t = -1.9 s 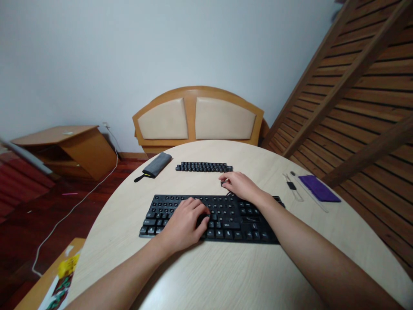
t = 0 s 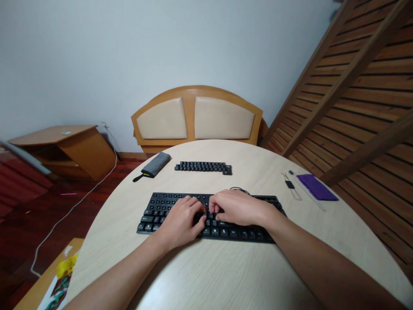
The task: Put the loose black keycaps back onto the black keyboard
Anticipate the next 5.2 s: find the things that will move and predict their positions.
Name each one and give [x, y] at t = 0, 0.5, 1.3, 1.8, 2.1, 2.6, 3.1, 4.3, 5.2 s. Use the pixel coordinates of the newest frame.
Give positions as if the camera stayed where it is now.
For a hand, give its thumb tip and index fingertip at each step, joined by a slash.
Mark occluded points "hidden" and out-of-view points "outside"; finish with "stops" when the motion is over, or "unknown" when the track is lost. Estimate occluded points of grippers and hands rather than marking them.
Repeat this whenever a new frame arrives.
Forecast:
black keyboard: [212, 217] [207, 219] [207, 219] [207, 219] [207, 219] [207, 219] [207, 219] [203, 218] [203, 218]
wide black keycap: [227, 173] [227, 173] [227, 173] [227, 173] [227, 173] [227, 173] [227, 173] [211, 202] [212, 215]
left hand: [203, 217]/[204, 216] [203, 213]/[199, 213] [209, 217]/[210, 218] [209, 218]/[209, 218] [209, 218]/[209, 219] [208, 217]/[209, 218] [208, 217]/[209, 217] [203, 207]/[206, 204] [207, 214]/[214, 213]
right hand: [219, 217]/[213, 214] [230, 234]/[218, 203] [227, 239]/[218, 207] [227, 237]/[218, 207] [227, 237]/[218, 207] [221, 213]/[218, 199] [227, 181]/[227, 170] [215, 207]/[213, 202] [216, 216]/[216, 215]

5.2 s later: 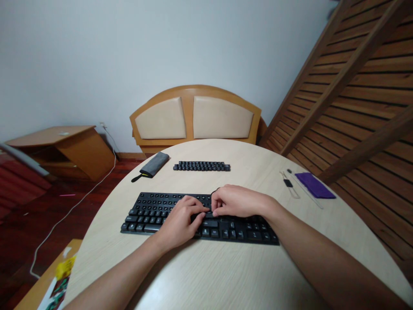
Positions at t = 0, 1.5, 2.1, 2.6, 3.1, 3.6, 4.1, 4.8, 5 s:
left hand: [205, 214]/[212, 213] [206, 215]/[209, 213] [207, 216]/[208, 214] [206, 216]/[209, 215] stops

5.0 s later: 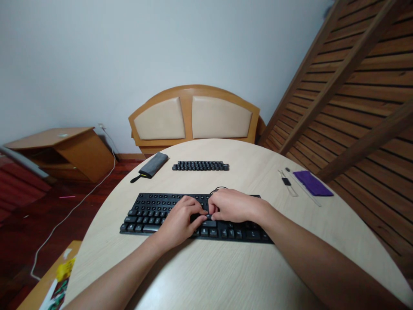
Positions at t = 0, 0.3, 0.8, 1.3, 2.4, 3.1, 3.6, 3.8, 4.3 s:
black keyboard: [200, 217] [204, 217] [214, 214] [214, 215] [214, 215] [211, 212] [205, 212] stops
medium black keycap: hidden [226, 169] [226, 169] [226, 169] [230, 176] [225, 184] [218, 198] [216, 200] [215, 203]
left hand: [206, 217]/[208, 217] [206, 216]/[211, 212] [208, 221]/[214, 212] [208, 221]/[214, 213] [208, 220]/[214, 212] [203, 217]/[207, 211] [201, 210]/[200, 211] [202, 212]/[204, 210] [202, 212]/[204, 210]
right hand: [214, 218]/[212, 218] [221, 217]/[215, 216] [230, 203]/[232, 203] [226, 177]/[224, 166] [232, 178]/[227, 175] [227, 185]/[221, 184] [219, 201]/[213, 200] [217, 203]/[212, 202] [217, 204]/[213, 204]

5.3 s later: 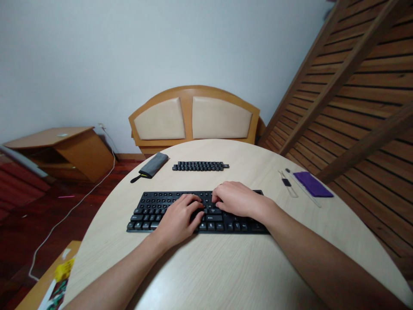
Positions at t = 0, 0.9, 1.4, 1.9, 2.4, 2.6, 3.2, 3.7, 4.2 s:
black keyboard: [205, 212] [203, 211] [226, 208] stops
small black keycap: hidden hidden [221, 169] [221, 169] [223, 170] [226, 177] [236, 196] [237, 198] [237, 200]
left hand: [202, 212]/[204, 211] [203, 212]/[205, 210] [214, 220]/[219, 207] [218, 172]/[218, 168] [222, 171]/[223, 171] [226, 178]/[227, 177] [235, 198]/[239, 195] [234, 200]/[238, 197] [235, 202]/[240, 200]
right hand: [220, 202]/[216, 205] [220, 201]/[216, 205] [246, 203]/[239, 205] [244, 203]/[238, 191] [243, 203]/[238, 194] [243, 203]/[238, 193] [242, 208]/[237, 194] [244, 206]/[237, 198] [244, 206]/[238, 200]

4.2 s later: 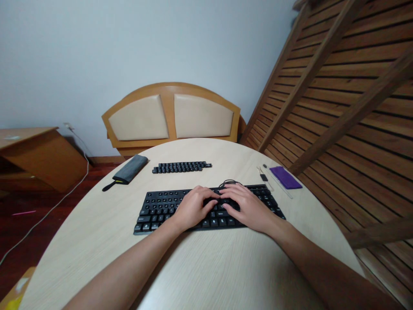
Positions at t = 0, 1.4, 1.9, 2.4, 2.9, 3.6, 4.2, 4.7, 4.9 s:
small black keycap: hidden hidden hidden hidden [200, 169] [199, 169] [206, 179] [211, 196] [210, 195]
left hand: [216, 202]/[221, 199] [217, 199]/[218, 200] [218, 201]/[218, 202] [219, 204]/[220, 206] [218, 204]/[218, 205] [198, 172]/[199, 167] [206, 180]/[207, 179] [211, 198]/[215, 193] [210, 198]/[213, 193]
right hand: [225, 205]/[219, 199] [225, 205]/[216, 199] [225, 204]/[217, 200] [225, 206]/[217, 205] [224, 207]/[217, 205] [225, 206]/[217, 203] [225, 207]/[217, 203] [221, 213]/[214, 197] [221, 213]/[213, 197]

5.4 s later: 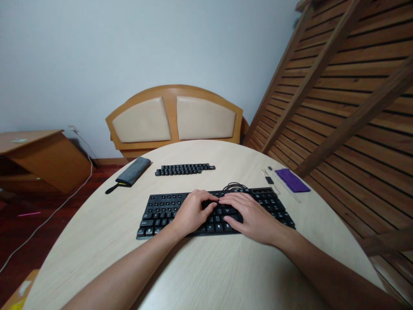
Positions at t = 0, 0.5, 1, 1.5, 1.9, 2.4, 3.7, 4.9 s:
small black keycap: hidden hidden hidden hidden hidden [200, 173] [200, 173] [208, 188]
left hand: [215, 204]/[220, 202] [215, 206]/[219, 203] [216, 205]/[219, 206] [216, 206]/[217, 206] [216, 206]/[217, 205] [215, 207]/[215, 206] [212, 196]/[212, 198] [208, 191]/[209, 187]
right hand: [225, 218]/[217, 203] [226, 218]/[217, 205] [226, 218]/[218, 205] [227, 218]/[217, 209] [228, 211]/[219, 204] [229, 205]/[224, 205] stops

